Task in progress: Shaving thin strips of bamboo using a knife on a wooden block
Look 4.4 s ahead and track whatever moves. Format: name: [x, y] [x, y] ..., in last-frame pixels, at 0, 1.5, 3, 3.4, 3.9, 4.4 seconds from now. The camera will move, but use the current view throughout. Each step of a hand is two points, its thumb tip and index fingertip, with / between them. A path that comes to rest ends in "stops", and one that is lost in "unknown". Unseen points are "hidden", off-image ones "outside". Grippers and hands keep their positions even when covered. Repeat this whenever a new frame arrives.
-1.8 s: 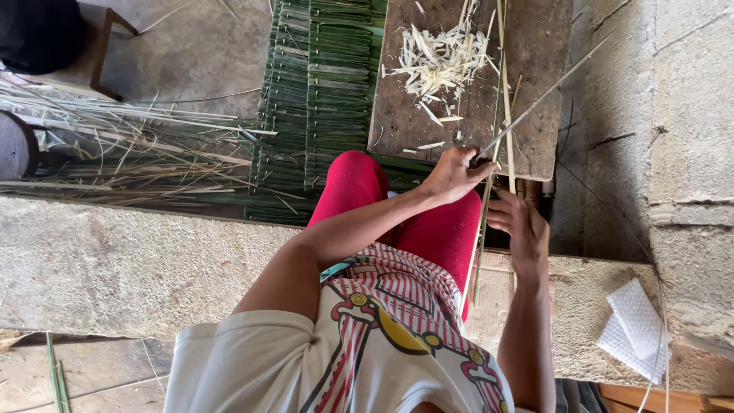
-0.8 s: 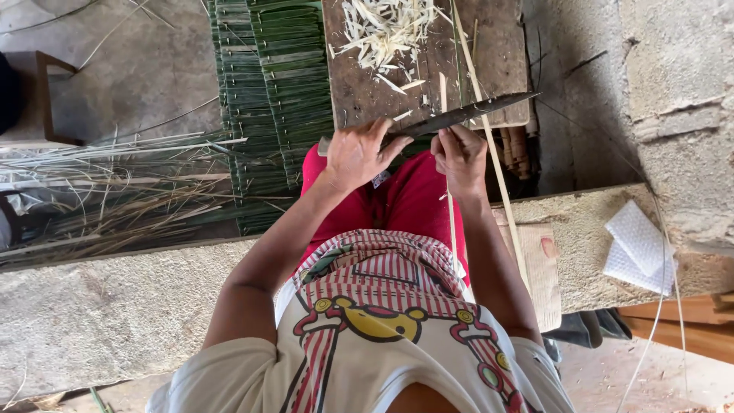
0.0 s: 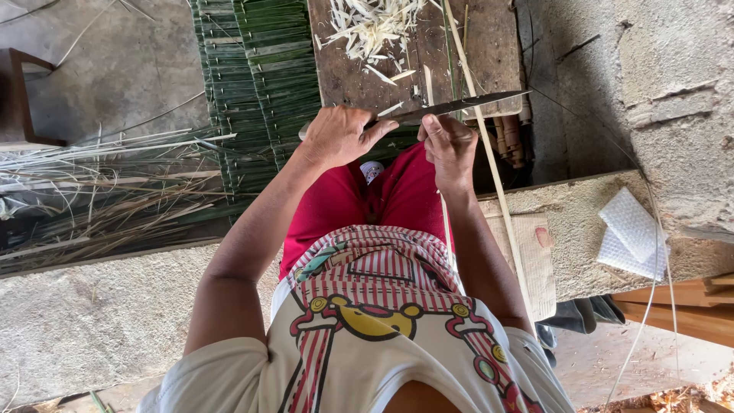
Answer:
long dark-bladed knife: [427, 112] [402, 76] [414, 98] [419, 86] [419, 87] [424, 104]
thin bamboo strip: [442, 178] [441, 151] [443, 160] [448, 159] [448, 167] [447, 169]
left hand: [390, 123]/[364, 134] [391, 91]/[367, 103] [391, 111]/[361, 116] [400, 96]/[370, 103] [399, 98]/[368, 116] [406, 115]/[373, 123]
right hand: [428, 117]/[420, 137] [410, 75]/[415, 113] [431, 109]/[424, 106] [437, 104]/[429, 98] [438, 112]/[430, 108] [438, 114]/[430, 109]

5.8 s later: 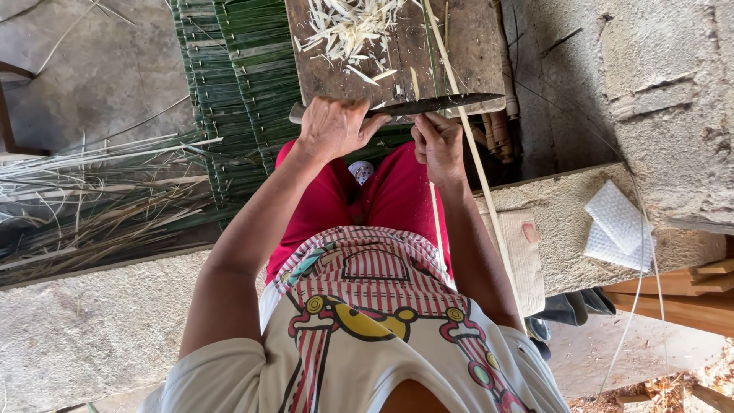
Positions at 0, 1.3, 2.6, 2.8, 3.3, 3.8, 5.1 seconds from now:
long dark-bladed knife: [404, 108] [412, 111] [417, 110] [417, 111] [411, 101] [403, 77] [406, 84]
left hand: [386, 118]/[355, 125] [390, 122]/[361, 131] [399, 122]/[370, 129] [399, 119]/[371, 126] [393, 109]/[363, 121] [389, 90]/[359, 108] [389, 95]/[360, 114]

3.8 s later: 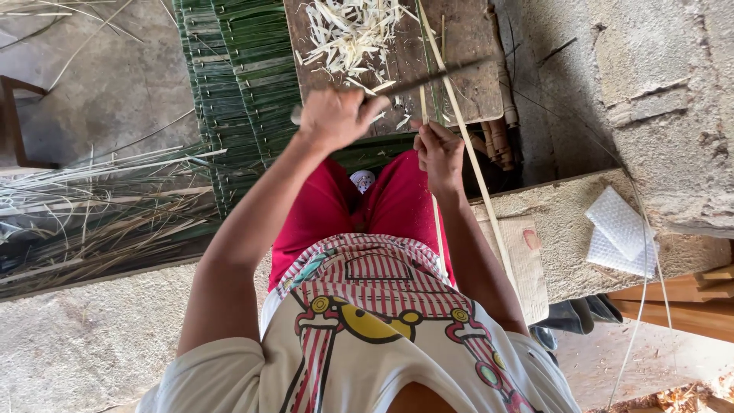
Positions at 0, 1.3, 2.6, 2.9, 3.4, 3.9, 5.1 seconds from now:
long dark-bladed knife: [400, 87] [403, 94] [384, 105] [380, 114] [359, 111] [376, 132] [374, 122]
thin bamboo strip: [434, 193] [432, 192] [417, 203] [427, 191] [438, 187] stops
left hand: [386, 99]/[358, 117] [387, 105]/[359, 123] [374, 117]/[351, 124] [371, 125]/[349, 130] [346, 133]/[320, 144] [357, 147]/[331, 154] [355, 132]/[329, 148]
right hand: [422, 126]/[411, 122] [420, 128]/[409, 125] [396, 142]/[386, 138] [410, 131]/[400, 129] [429, 118]/[420, 114] [421, 122]/[416, 128] [425, 124]/[423, 109]

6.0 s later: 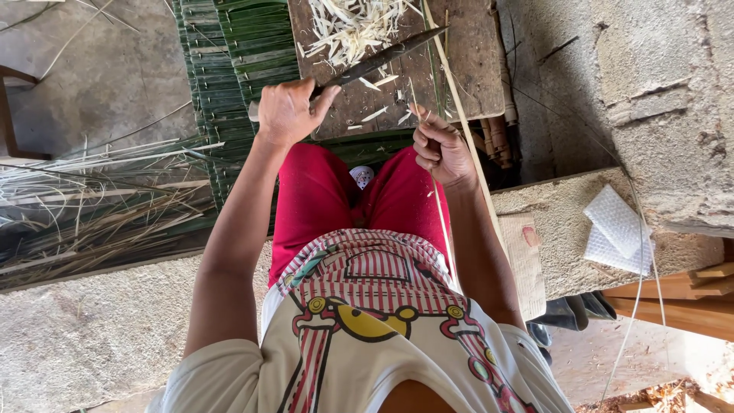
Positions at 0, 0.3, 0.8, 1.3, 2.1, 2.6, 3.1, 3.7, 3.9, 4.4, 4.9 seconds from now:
long dark-bladed knife: [358, 70] [377, 122] [378, 121] [346, 72] [381, 119] [367, 112] [384, 123] [377, 102] [376, 102] [342, 85] [397, 120]
left hand: [334, 93]/[307, 105] [359, 128]/[333, 140] [357, 133]/[329, 140] [338, 94]/[311, 112] [360, 132]/[332, 138] [350, 124]/[330, 145] [361, 139]/[339, 141] [353, 118]/[327, 125] [353, 117]/[329, 122] [323, 110]/[311, 131] [363, 141]/[346, 144]
right hand: [421, 125]/[412, 105] [425, 120]/[424, 101] [421, 121]/[422, 117] [418, 130]/[417, 113] [422, 126]/[422, 118] [419, 130]/[416, 112] [422, 128]/[422, 122] [423, 125]/[414, 111] [421, 126]/[414, 112] [434, 126]/[428, 113] [438, 121]/[431, 119]

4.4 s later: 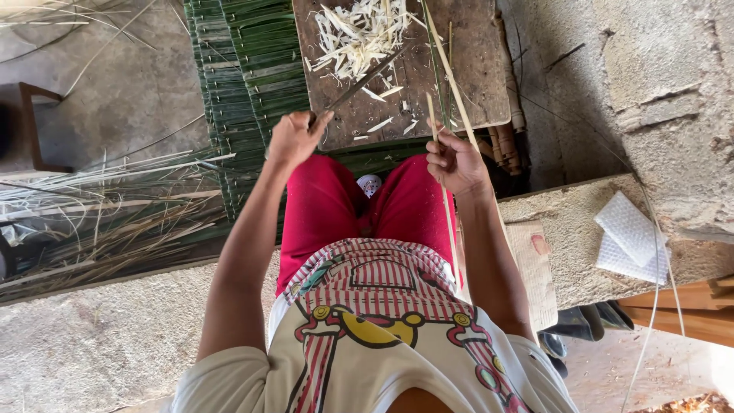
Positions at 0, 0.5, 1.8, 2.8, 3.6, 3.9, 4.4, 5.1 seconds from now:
long dark-bladed knife: [345, 96] [398, 130] [398, 143] [394, 142] [389, 143] [388, 145] [386, 146] [383, 138]
left hand: [327, 120]/[316, 141] [365, 150]/[349, 154] [375, 157]/[353, 157] [372, 156]/[351, 160] [371, 157]/[346, 162] [368, 160]/[347, 162] [367, 162]/[346, 161] [358, 159]/[342, 160]
right hand: [436, 134]/[430, 121] [440, 129]/[432, 127] [435, 135]/[437, 136] [434, 135]/[435, 134] [431, 137]/[432, 136] [428, 139]/[431, 139] [425, 140]/[427, 141] [423, 125]/[419, 124]

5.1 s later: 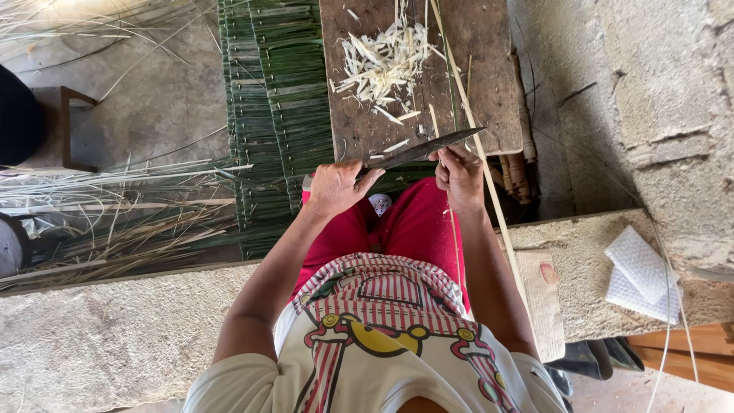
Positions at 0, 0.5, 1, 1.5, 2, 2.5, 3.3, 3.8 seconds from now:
long dark-bladed knife: [401, 157] [400, 158] [395, 154] [393, 141] [389, 141] [404, 160] [397, 145] [406, 156]
left hand: [376, 175]/[361, 175] [375, 175]/[361, 174] [373, 171]/[352, 177] [373, 158]/[352, 171] [373, 158]/[352, 167] [381, 176]/[357, 180] [380, 159]/[354, 171] [385, 170]/[361, 174]

